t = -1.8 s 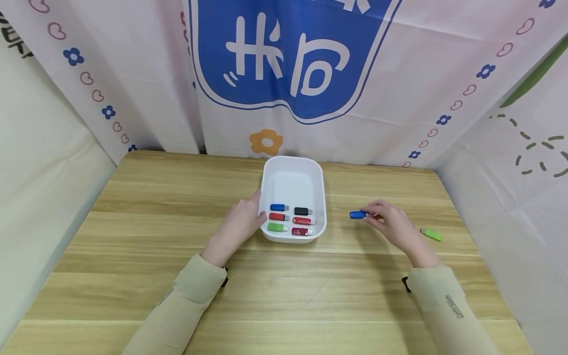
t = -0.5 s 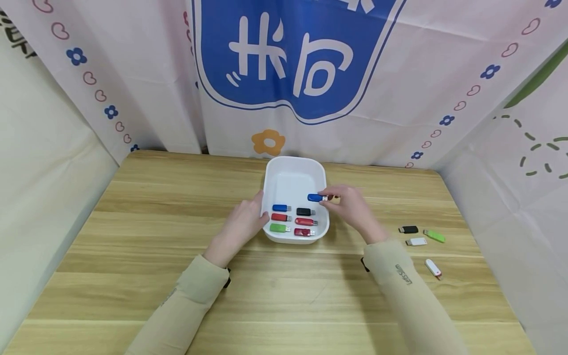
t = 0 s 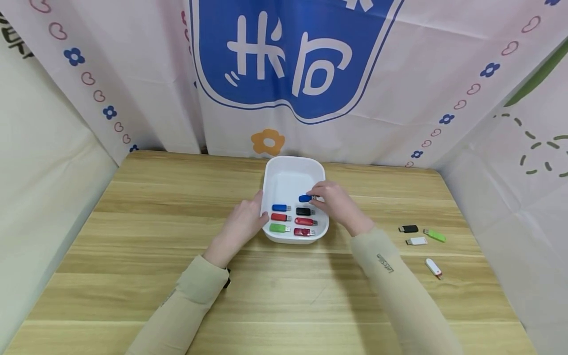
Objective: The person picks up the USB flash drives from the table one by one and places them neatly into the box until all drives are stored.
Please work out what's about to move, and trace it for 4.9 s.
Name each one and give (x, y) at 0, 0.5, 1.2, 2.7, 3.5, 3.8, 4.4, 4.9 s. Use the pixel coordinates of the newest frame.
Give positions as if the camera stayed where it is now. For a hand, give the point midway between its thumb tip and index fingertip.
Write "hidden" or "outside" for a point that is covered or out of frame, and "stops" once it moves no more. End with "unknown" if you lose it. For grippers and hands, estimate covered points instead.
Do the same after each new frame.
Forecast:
right hand: (300, 199) (297, 200) (299, 202) (305, 193) (349, 206) (389, 213) (430, 250) (425, 267)

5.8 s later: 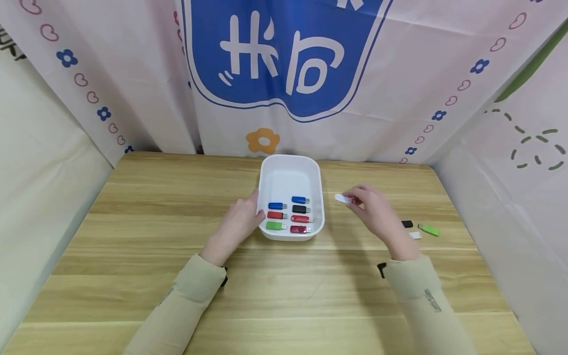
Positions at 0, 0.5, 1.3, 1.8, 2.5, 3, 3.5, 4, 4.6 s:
white and red USB flash drive: (343, 199) (298, 192) (282, 195) (277, 195) stops
right hand: (337, 201) (291, 195) (277, 197) (271, 196) (270, 197) (270, 195) (277, 190) (295, 188) (357, 191)

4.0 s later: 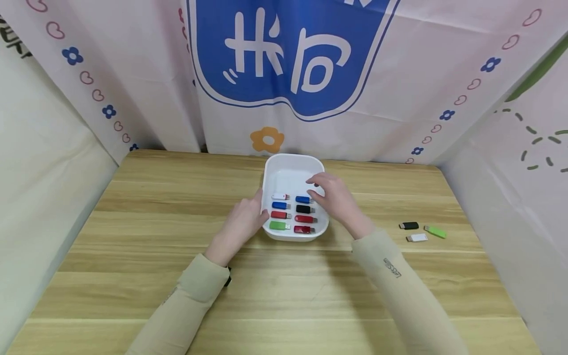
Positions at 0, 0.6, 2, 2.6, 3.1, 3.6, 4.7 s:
black USB flash drive: (409, 226) hidden (402, 224) (402, 214) (389, 199) (363, 186) (312, 180)
right hand: (299, 188) (363, 191) (397, 227) (393, 212) (377, 199) (353, 186) (302, 181)

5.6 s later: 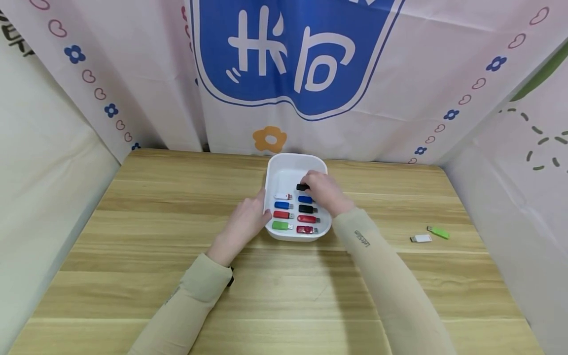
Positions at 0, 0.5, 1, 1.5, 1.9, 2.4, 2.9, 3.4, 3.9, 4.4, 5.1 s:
white USB flash drive: hidden hidden hidden hidden hidden hidden hidden (417, 238) (415, 238) (412, 225) (365, 182)
right hand: (295, 188) (296, 189) (296, 188) (297, 188) (297, 182) (319, 183) (375, 196) (416, 235) (414, 236) (409, 234) (362, 185)

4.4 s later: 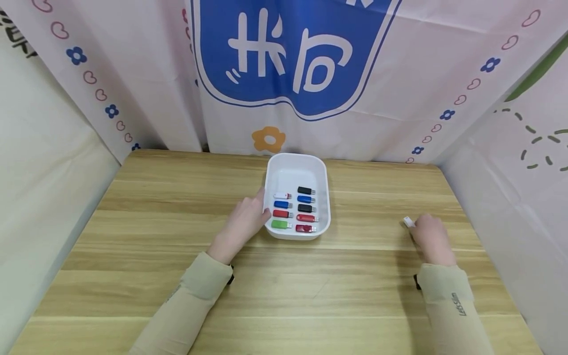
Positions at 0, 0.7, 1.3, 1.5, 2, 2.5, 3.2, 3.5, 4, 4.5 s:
white USB flash drive: (409, 223) (362, 181) (307, 172) (298, 175) (289, 179) (285, 182) (283, 186) stops
right hand: (406, 232) (359, 184) (304, 173) (296, 175) (286, 179) (284, 183) (281, 187) (280, 187) (280, 189) (280, 184)

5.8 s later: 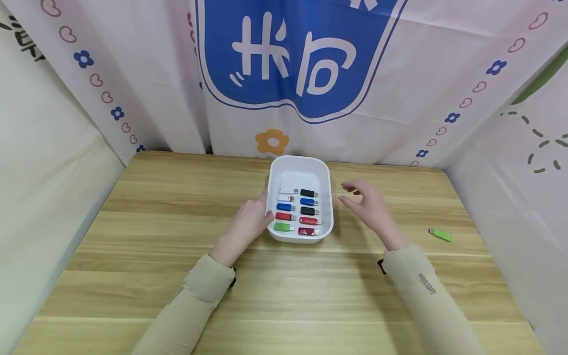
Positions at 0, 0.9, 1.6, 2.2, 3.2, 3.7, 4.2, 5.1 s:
green USB flash drive: (440, 235) hidden (438, 232) (433, 228) (423, 223) (398, 199) (363, 183) (321, 177)
right hand: (333, 191) (414, 212) (425, 229) (419, 228) (415, 223) (392, 201) (361, 185) (317, 177)

